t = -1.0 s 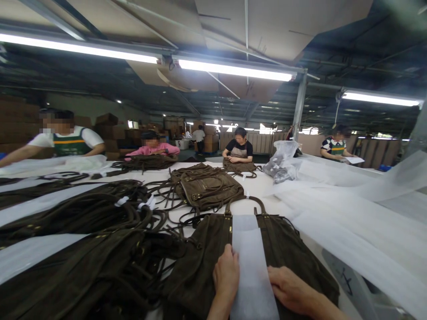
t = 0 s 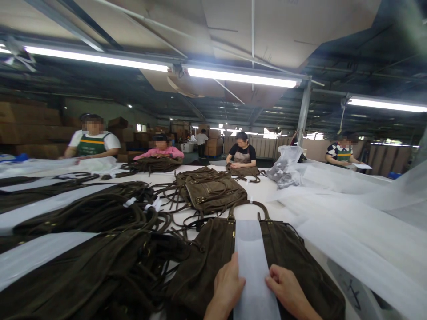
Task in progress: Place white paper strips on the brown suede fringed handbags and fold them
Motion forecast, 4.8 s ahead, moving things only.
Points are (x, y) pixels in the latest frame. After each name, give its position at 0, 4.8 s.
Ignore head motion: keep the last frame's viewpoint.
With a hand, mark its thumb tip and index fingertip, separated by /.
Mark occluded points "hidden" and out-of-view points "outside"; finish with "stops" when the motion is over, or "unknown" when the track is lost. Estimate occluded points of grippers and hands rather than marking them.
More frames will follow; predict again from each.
white paper strip: (252, 267) (254, 249)
left hand: (239, 282)/(240, 256) (255, 273)/(256, 259)
right hand: (269, 278)/(274, 286) (383, 240)/(385, 248)

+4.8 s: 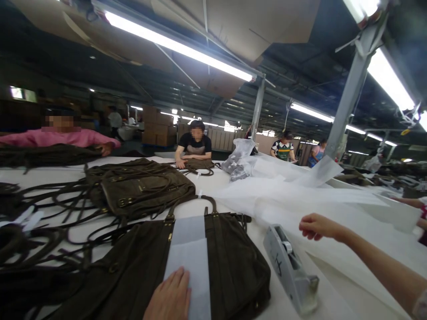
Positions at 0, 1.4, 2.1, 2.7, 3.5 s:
white paper strip: (189, 262) (184, 276) (182, 264) (184, 262) (185, 262)
piece of clear tape: hidden (267, 289) (197, 251) (199, 247) (197, 251)
left hand: (185, 294)/(190, 274) (201, 278)/(199, 271) (200, 280)/(195, 255) (202, 277)/(199, 261) (198, 285)/(198, 266)
right hand: (301, 224)/(302, 231) (253, 294)/(257, 301) (200, 246)/(200, 248) (199, 244)/(200, 244) (197, 247)/(202, 237)

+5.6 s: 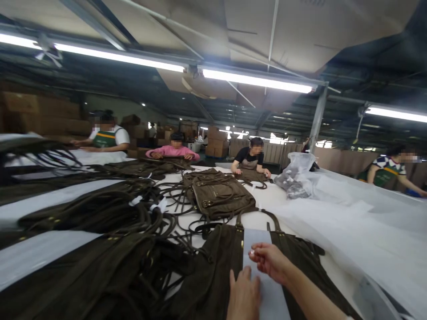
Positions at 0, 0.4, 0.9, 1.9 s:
white paper strip: (264, 274) (261, 272) (259, 267) (266, 298)
brown suede handbag: (257, 280) (257, 280) (257, 280) (258, 296)
left hand: (257, 294)/(259, 280) (259, 293)/(257, 279) (258, 296)/(255, 282) (168, 308)/(175, 315)
right hand: (254, 253)/(254, 249) (248, 248)/(248, 251) (250, 243)/(251, 243) (185, 303)/outside

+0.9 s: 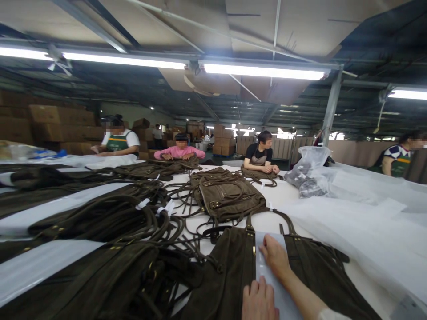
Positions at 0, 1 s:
white paper strip: (275, 277) outside
brown suede handbag: (268, 283) (274, 309)
left hand: (276, 313)/(272, 294) outside
right hand: (263, 247)/(264, 248) outside

